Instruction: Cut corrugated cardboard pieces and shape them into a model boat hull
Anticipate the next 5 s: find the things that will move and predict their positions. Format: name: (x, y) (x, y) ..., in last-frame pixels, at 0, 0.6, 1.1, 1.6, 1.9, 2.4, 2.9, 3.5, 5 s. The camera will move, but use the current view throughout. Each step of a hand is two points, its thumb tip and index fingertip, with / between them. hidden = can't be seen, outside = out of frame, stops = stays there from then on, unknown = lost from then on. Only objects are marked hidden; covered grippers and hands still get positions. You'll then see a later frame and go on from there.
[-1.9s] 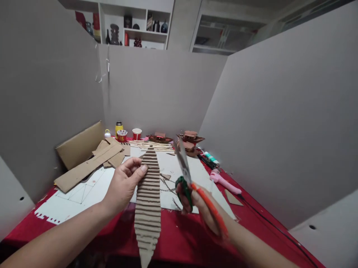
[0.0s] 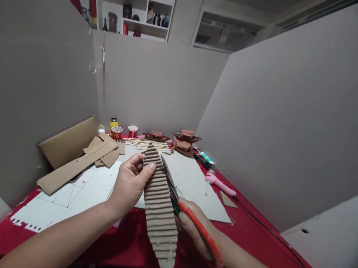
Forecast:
pointed corrugated cardboard piece: (159, 201) (160, 201) (158, 201) (164, 207) (167, 209) (140, 185) (116, 169) (148, 148) (141, 167)
scissors with orange and green handles: (177, 199) (177, 199) (175, 200) (177, 201) (179, 202) (179, 180) (179, 172) stops
left hand: (159, 162)/(155, 162) (159, 163)/(156, 161) (159, 157)/(154, 160) (162, 163)/(158, 167) (165, 165)/(161, 168) (135, 148)/(130, 149) (128, 141)/(126, 144) (136, 143)/(135, 146) (137, 162)/(137, 162)
right hand: (178, 212)/(172, 223) (174, 208)/(175, 220) (168, 211)/(173, 219) (169, 210)/(168, 216) (169, 210)/(173, 218) (181, 187)/(189, 196) (183, 172)/(189, 174) (156, 140)/(160, 140) (145, 155)/(146, 155)

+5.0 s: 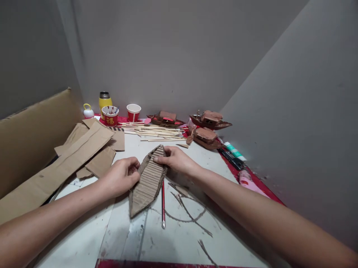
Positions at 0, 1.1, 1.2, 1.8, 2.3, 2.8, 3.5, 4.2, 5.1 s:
pointed corrugated cardboard piece: (149, 181) hidden hidden outside (315, 245) (258, 218) (239, 203) (219, 228) outside
left hand: (142, 174)/(143, 174) outside outside outside outside/(230, 213) (227, 202)/(194, 182) (242, 192)/(208, 169) (233, 213)/(207, 191) (243, 243)/(223, 220)
right hand: (153, 159)/(155, 156) outside outside outside/(328, 257) outside/(357, 214) (328, 234)/(292, 202) (287, 230)/(253, 193) (223, 242)/(215, 235) (224, 226)/(221, 226)

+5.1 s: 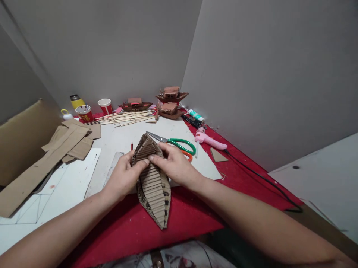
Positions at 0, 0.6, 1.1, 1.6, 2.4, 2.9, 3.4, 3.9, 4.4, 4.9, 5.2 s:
pointed corrugated cardboard piece: (152, 182) (154, 187) (145, 175) (136, 172) (136, 174) (140, 179) (137, 153) (140, 139) (142, 142) (149, 130) (151, 131)
cardboard boat hull: (152, 182) (155, 188) (145, 177) (135, 173) (137, 176) (141, 179) (138, 153) (142, 138) (145, 142) (152, 130) (154, 131)
left hand: (154, 159)/(152, 155) (159, 166)/(157, 161) (146, 157)/(144, 154) (138, 153)/(138, 150) (134, 146)/(138, 154) (138, 149)/(142, 155) (140, 152)/(139, 143) (139, 155)/(141, 142) (140, 161)/(143, 145) (147, 157)/(146, 156) (149, 159)/(145, 162)

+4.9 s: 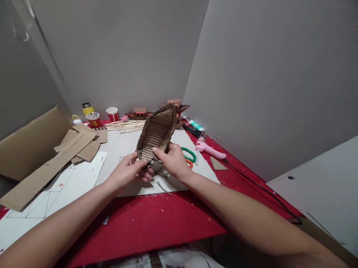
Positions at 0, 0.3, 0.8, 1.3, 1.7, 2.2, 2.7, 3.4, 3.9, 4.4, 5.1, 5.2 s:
pointed corrugated cardboard piece: (154, 136) (156, 137) (153, 141) (156, 141) (159, 141) (161, 139) (161, 140) (148, 149) (145, 148) (137, 146) (134, 138) (131, 142)
cardboard boat hull: (157, 136) (159, 137) (155, 140) (157, 141) (161, 141) (162, 140) (162, 141) (148, 152) (145, 150) (137, 153) (131, 142) (131, 142)
left hand: (151, 160)/(150, 159) (153, 162)/(149, 165) (152, 158)/(148, 166) (149, 157)/(145, 164) (146, 156)/(144, 165) (147, 153)/(145, 162) (146, 153)/(144, 163) (132, 151)/(127, 161) (129, 149)/(124, 160) (123, 148)/(122, 158) (117, 132)/(115, 135) (116, 134)/(113, 136)
right hand: (154, 148)/(152, 151) (154, 149)/(153, 151) (150, 152)/(152, 157) (148, 152)/(148, 157) (148, 152)/(148, 154) (147, 153)/(147, 153) (149, 153)/(148, 154) (165, 135)/(166, 131) (160, 143)/(160, 141) (158, 145)/(160, 146) (156, 141)/(166, 143) (157, 141)/(162, 146)

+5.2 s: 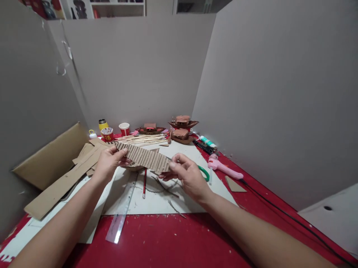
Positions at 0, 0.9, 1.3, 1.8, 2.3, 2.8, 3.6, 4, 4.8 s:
pointed corrugated cardboard piece: (144, 158) (177, 208) (174, 211) (179, 209) (178, 213) (173, 202) (123, 157) (126, 163) (103, 162)
scissors with orange and green handles: (204, 173) (204, 173) (204, 173) (204, 173) (204, 173) (204, 173) (177, 164) (189, 151) (169, 187)
left hand: (131, 150)/(128, 151) (156, 178)/(156, 183) (157, 177)/(154, 186) (158, 177)/(162, 180) (161, 179)/(162, 180) (175, 194)/(168, 191) (126, 156)/(126, 161) (129, 162)/(134, 173) (128, 168)/(127, 171)
right hand: (170, 159)/(174, 163) (161, 178)/(166, 183) (159, 177)/(164, 183) (160, 178)/(162, 182) (160, 175)/(162, 179) (164, 167)/(162, 170) (193, 177)/(191, 174) (173, 170)/(178, 172) (170, 208)/(171, 203)

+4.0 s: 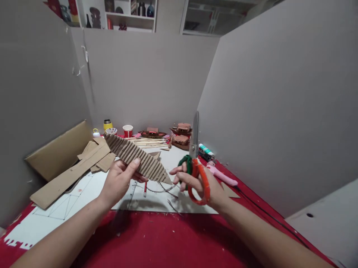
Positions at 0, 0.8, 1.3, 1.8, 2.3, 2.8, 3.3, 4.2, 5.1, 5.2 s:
pointed corrugated cardboard piece: (137, 159) (117, 156) (122, 160) (123, 160) (123, 160) (128, 166) (129, 165) (131, 221) (134, 198) (133, 198)
scissors with orange and green handles: (194, 154) (174, 185) (172, 190) (173, 193) (174, 194) (172, 191) (180, 187) (165, 170) (160, 187) (160, 187)
left hand: (142, 158)/(143, 169) (140, 163)/(138, 166) (145, 166)/(140, 174) (147, 166)/(141, 175) (145, 165)/(140, 171) (150, 171)/(147, 172) (150, 169)/(147, 173) (160, 191)/(162, 193) (136, 160)/(136, 160) (136, 160)/(136, 160)
right hand: (179, 170)/(182, 173) (174, 203)/(174, 200) (173, 208)/(177, 211) (173, 207)/(183, 213) (171, 207)/(184, 212) (171, 210)/(181, 209) (173, 198)/(187, 205) (167, 191)/(171, 188) (159, 203)/(160, 205) (158, 203)/(160, 205)

